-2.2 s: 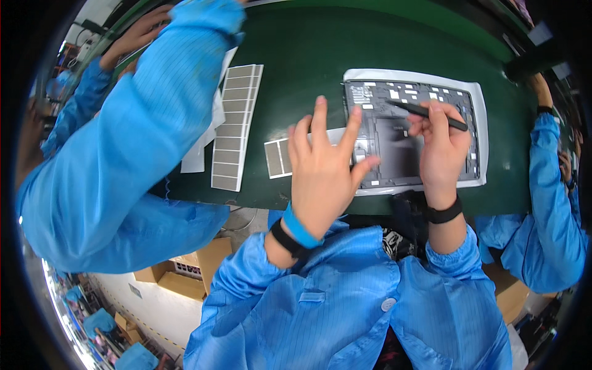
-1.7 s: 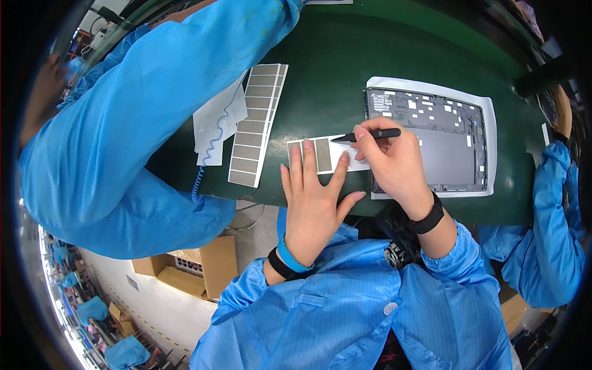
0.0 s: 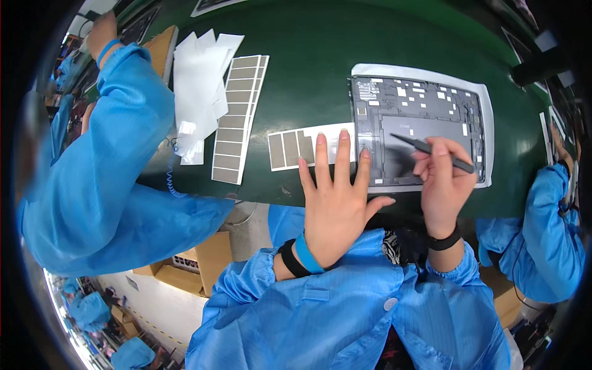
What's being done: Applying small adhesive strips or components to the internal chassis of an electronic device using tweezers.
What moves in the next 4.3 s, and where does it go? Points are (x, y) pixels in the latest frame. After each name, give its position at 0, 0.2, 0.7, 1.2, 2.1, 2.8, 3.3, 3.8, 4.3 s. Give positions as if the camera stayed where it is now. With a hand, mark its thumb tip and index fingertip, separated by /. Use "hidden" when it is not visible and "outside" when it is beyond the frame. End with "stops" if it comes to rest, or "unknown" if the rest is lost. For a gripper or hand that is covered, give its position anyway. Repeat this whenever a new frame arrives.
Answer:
black tweezers: (431, 152) (372, 136) (406, 122) (501, 164) (500, 161) (499, 163) (513, 165) (487, 159) (493, 163)
gray tablet chassis on white sheet: (419, 131) (419, 131) (419, 131) (419, 131) (419, 131) (419, 131) (419, 131) (416, 127) (424, 102)
left hand: (381, 198)/(362, 150) (354, 203)/(332, 153) (359, 203)/(336, 152) (465, 196)/(470, 161) (459, 196)/(467, 159) (456, 199)/(464, 162) (463, 199)/(467, 150) (353, 144)/(336, 145) (371, 66)/(365, 66)
right hand: (427, 143)/(418, 140) (361, 129)/(358, 132) (397, 109)/(388, 102) (502, 158)/(496, 153) (496, 155)/(491, 153) (494, 160)/(491, 155) (514, 159)/(507, 154) (474, 174)/(480, 159) (483, 171)/(486, 159)

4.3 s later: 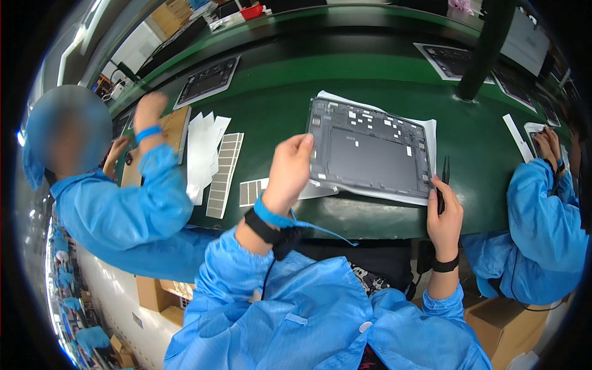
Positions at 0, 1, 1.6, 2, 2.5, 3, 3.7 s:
black tweezers: (443, 183) (447, 192) (454, 195) (466, 172) (432, 187) (301, 190) (322, 156)
gray tablet chassis on white sheet: (372, 150) (288, 63) (288, 63) (288, 63) (288, 63) (288, 63) hidden
gray tablet chassis on white sheet: (451, 63) (451, 63) (431, 56) (365, 105) (348, 172) (335, 170) (335, 170)
left hand: (305, 132)/(310, 133) (411, 59)/(395, 65) (396, 37)/(396, 44) (248, 94)/(263, 98) (297, 195)/(289, 181) unknown
right hand: (434, 193)/(434, 181) (435, 201)/(439, 191) (442, 204)/(448, 193) (467, 177)/(456, 161) (423, 183)/(429, 165) (303, 178)/(294, 189) (318, 148)/(313, 144)

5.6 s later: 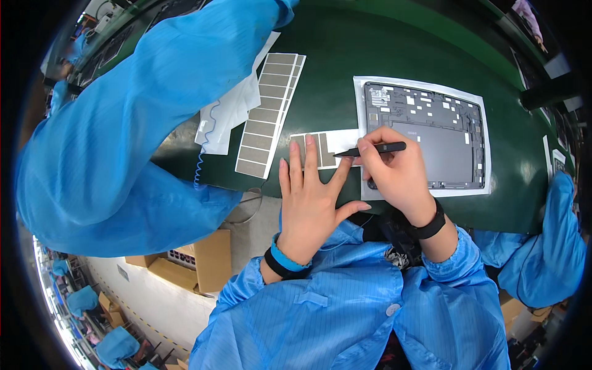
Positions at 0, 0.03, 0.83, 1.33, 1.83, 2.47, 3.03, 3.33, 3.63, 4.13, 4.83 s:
black tweezers: (370, 150) (370, 151) (415, 165) (410, 173) (407, 161) (445, 143) (501, 170) (497, 172) (497, 173) (518, 176) (479, 176)
gray tablet chassis on white sheet: (426, 136) (426, 136) (426, 136) (426, 136) (426, 136) (426, 136) (426, 136) (426, 136) (426, 136) (426, 136) (425, 118)
left hand: (362, 206)/(348, 156) (362, 206)/(348, 157) (365, 191)/(360, 163) (373, 194)/(368, 159) (380, 218)/(362, 162) (371, 211)/(348, 162) (464, 199)/(471, 161) (463, 199)/(468, 160) (463, 200)/(472, 163) (468, 202)/(474, 165) (374, 101)/(372, 96)
right hand: (361, 145)/(358, 148) (359, 146)/(356, 148) (408, 157)/(400, 151) (399, 166)/(395, 161) (399, 151)/(395, 159) (441, 133)/(431, 120) (497, 162)/(490, 157) (494, 164)/(488, 160) (494, 167)/(489, 162) (520, 174)/(514, 162) (468, 186)/(473, 173)

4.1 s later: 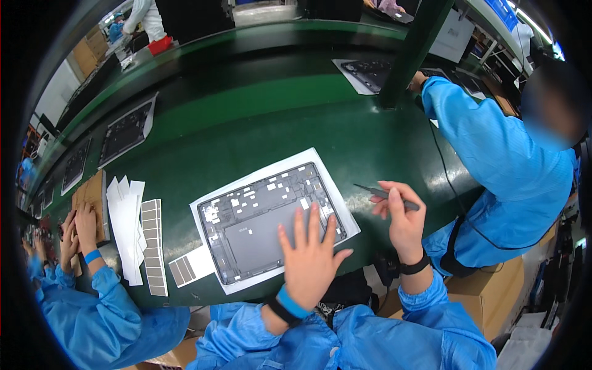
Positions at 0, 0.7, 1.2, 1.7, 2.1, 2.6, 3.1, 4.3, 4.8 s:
black tweezers: (387, 195) (348, 219) (355, 215) (359, 218) (360, 215) (364, 217) (362, 217) hidden (358, 217)
gray tablet chassis on white sheet: (270, 222) (268, 201) (244, 91) (222, 92) stops
left hand: (343, 249)/(328, 217) (200, 222)/(205, 215) (196, 94)/(198, 89) (335, 193)/(315, 206) outside outside outside unknown
right hand: (387, 192)/(377, 185) (341, 233)/(338, 220) (346, 229)/(349, 214) (350, 232)/(352, 218) (349, 229)/(351, 217) (354, 228)/(354, 217) (353, 227)/(353, 216) unknown

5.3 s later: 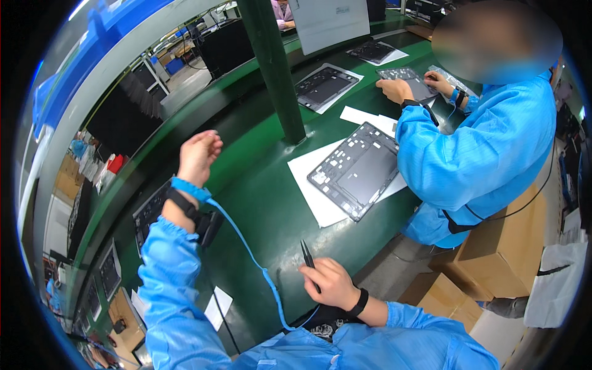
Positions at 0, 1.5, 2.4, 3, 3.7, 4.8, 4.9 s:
black tweezers: (310, 264) (317, 265) (325, 237) (315, 243) (299, 258) (211, 289) (228, 291)
gray tablet chassis on white sheet: (324, 87) (305, 90) (172, 233) (247, 285) (246, 294) stops
left hand: (211, 132)/(215, 133) (257, 102)/(269, 104) (138, 262)/(144, 255) (205, 291)/(201, 281) (237, 335)/(211, 321) (242, 332)/(220, 321) (234, 329)/(218, 321)
right hand: (307, 278)/(302, 268) (312, 284)/(307, 271) (311, 240)/(305, 225) (299, 247)/(296, 236) (299, 251)/(289, 242) (204, 287)/(202, 287) (223, 286)/(221, 286)

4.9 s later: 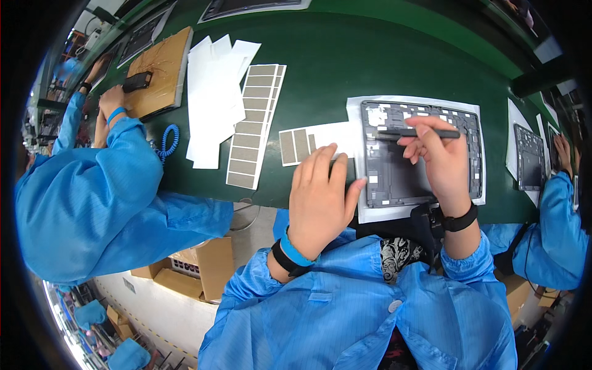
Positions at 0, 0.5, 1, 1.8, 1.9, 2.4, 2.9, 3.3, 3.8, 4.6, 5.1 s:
black tweezers: (419, 133) (411, 138) (442, 129) (413, 160) (417, 180) (413, 190) (416, 191) (358, 137) (411, 124) (497, 178) (499, 172)
left hand: (358, 181)/(343, 155) (369, 168)/(362, 145) (389, 177)/(370, 132) (351, 188)/(328, 151) (354, 192)/(335, 157) (360, 204)/(354, 170) (390, 223)/(371, 177) (343, 191)/(325, 154) (343, 187)/(331, 155) (463, 210)/(471, 182) (468, 204)/(474, 172)
right hand: (421, 124)/(408, 119) (409, 132)/(397, 132) (445, 120)/(427, 118) (414, 151)/(400, 145) (415, 172)/(404, 168) (407, 185)/(399, 182) (410, 185)/(403, 181) (351, 134)/(347, 138) (405, 114)/(391, 109) (495, 175)/(489, 170) (497, 167)/(492, 165)

